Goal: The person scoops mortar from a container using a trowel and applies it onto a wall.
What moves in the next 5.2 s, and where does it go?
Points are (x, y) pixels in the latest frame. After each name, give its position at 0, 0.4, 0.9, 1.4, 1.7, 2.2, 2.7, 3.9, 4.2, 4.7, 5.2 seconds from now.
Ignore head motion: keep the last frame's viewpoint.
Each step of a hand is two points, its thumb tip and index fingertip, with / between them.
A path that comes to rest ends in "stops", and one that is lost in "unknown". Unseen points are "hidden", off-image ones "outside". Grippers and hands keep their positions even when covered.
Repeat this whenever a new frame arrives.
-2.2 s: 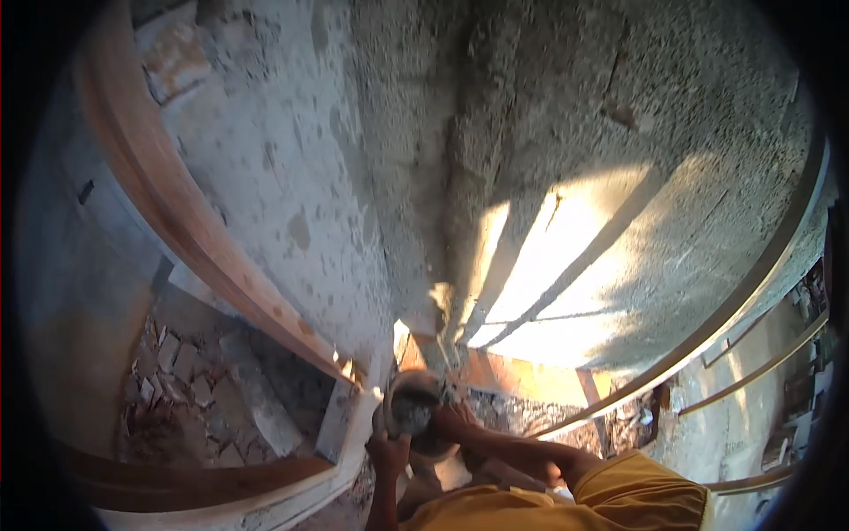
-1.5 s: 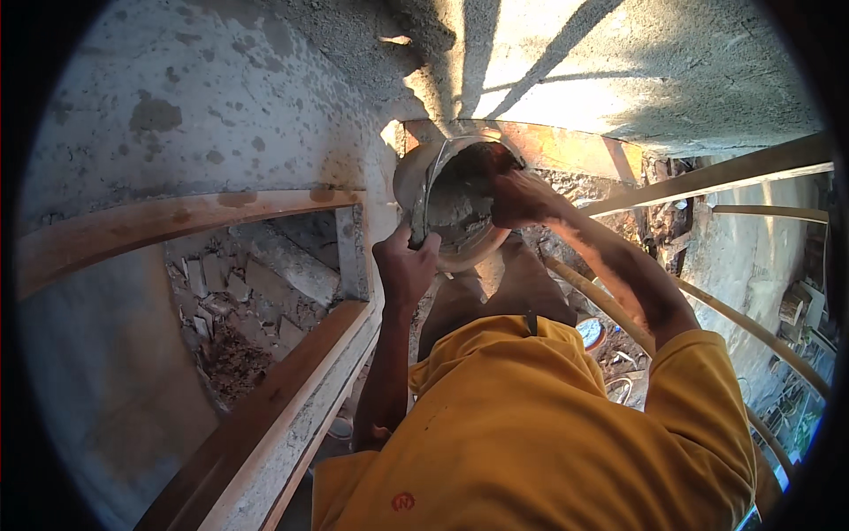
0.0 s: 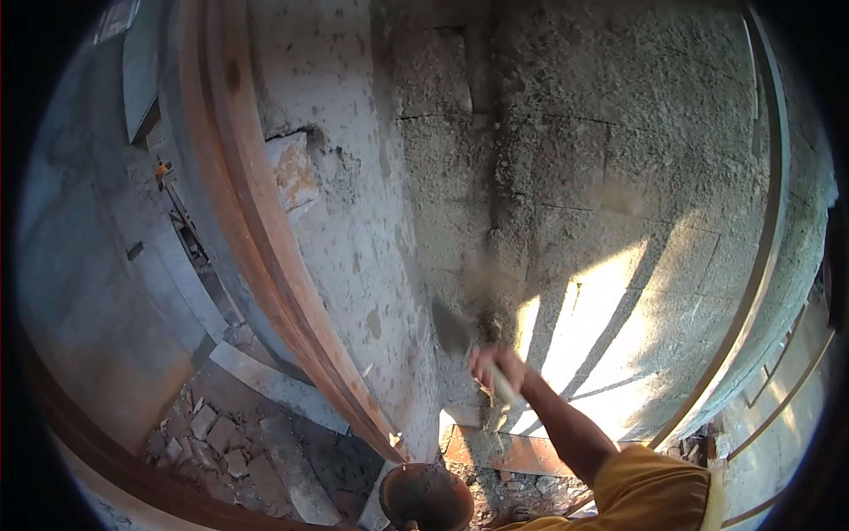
orange mortar bucket: (426, 499) (468, 493) (498, 463) (500, 470) (463, 485) (426, 520) (470, 498) (506, 469) (501, 467) (492, 463) (481, 474)
wooden-handled metal trowel: (464, 340) (467, 496) (507, 470) (497, 468) (497, 399) (530, 220) (491, 480) (511, 468) (505, 478) (512, 458) (479, 491)
left hand: (413, 519)/(407, 526) (452, 510)/(439, 516) (483, 483)/(473, 487) (468, 492)/(459, 498) (441, 509)/(434, 511) outside (451, 519)/(444, 523) (478, 485)/(469, 490) (474, 484)/(465, 490) (467, 485)/(461, 465) (447, 498)/(447, 496)
right hand: (478, 351)/(475, 360) (481, 500)/(485, 498) (516, 488)/(509, 475) (515, 485)/(524, 487) (518, 417)/(528, 414) (533, 266)/(529, 276) (507, 488)/(515, 490) (512, 496)/(515, 494) (515, 502)/(517, 499) (520, 472)/(521, 469) (488, 490)/(486, 508)

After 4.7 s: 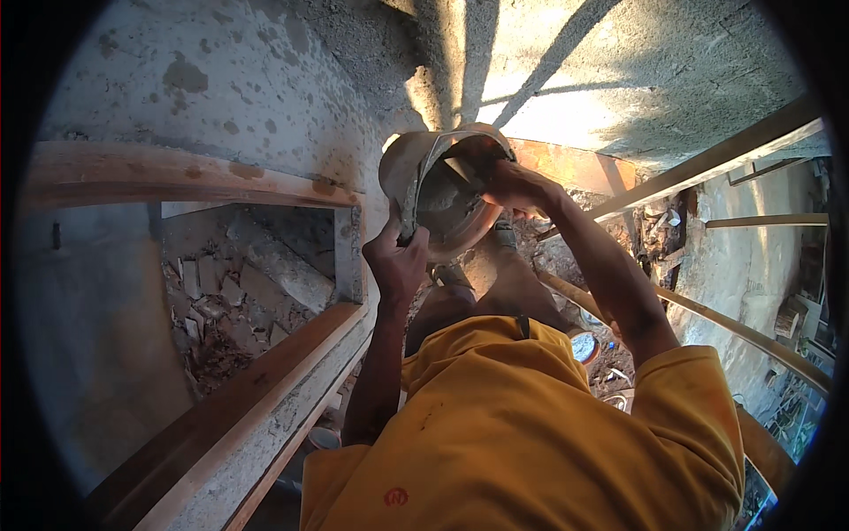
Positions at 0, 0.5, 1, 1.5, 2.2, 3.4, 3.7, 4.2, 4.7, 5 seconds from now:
orange mortar bucket: (444, 190) (433, 207) (405, 217) (379, 213) (388, 223) (424, 158) (406, 150) (407, 254) (378, 288) (349, 226)
wooden-handled metal trowel: (472, 177) (434, 235) (391, 150) hidden (411, 147) (442, 140) (432, 149) (408, 162) (385, 176) (372, 184)
left hand: (416, 228)/(403, 199) (398, 251)/(398, 247) (388, 251)/(388, 254) (370, 251)/(369, 254) (371, 258)/(371, 265) (368, 158)/(365, 162) (355, 163)/(346, 167) (378, 266)/(358, 249) (359, 303)/(329, 287) (324, 239)/(315, 233)
right hand: (486, 196)/(488, 190) (445, 234)/(449, 259) (420, 173)/(407, 191) unknown

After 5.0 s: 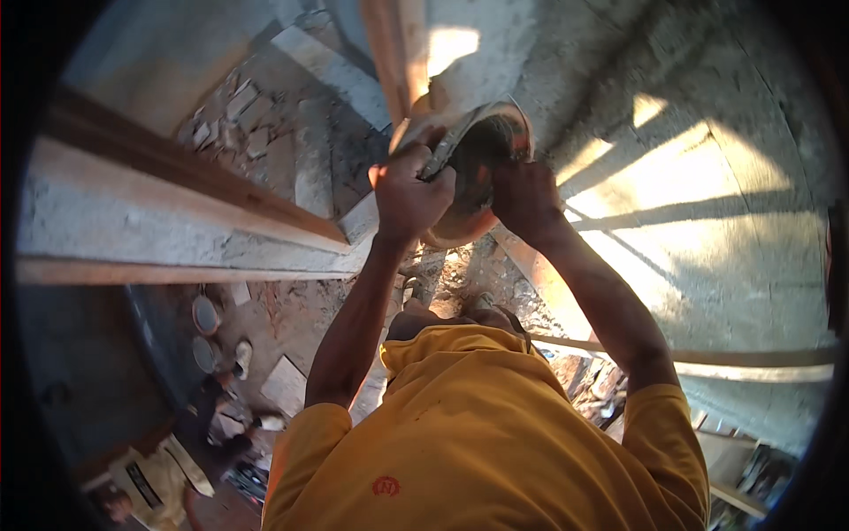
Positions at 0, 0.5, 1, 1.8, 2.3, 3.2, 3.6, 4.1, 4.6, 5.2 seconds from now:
orange mortar bucket: (463, 175) (543, 200) (495, 185) (412, 163) (454, 198) (490, 262) (489, 319) (495, 317) (504, 283) (461, 232)
wooden-handled metal trowel: (483, 173) (527, 229) (565, 181) hidden (541, 218) (447, 437) (498, 348) (496, 336) (482, 293) (508, 247)
left hand: (439, 164)/(437, 156) (499, 188)/(514, 172) (445, 175)/(439, 175) (394, 187)/(387, 189) (409, 201)/(403, 195) (461, 227)/(470, 222) (477, 288)/(478, 286) (475, 291)/(471, 289) (487, 271)/(470, 265) (416, 223)/(420, 210)
right hand: (506, 184)/(506, 173) (512, 248)/(511, 225) (579, 207)/(585, 216) unknown

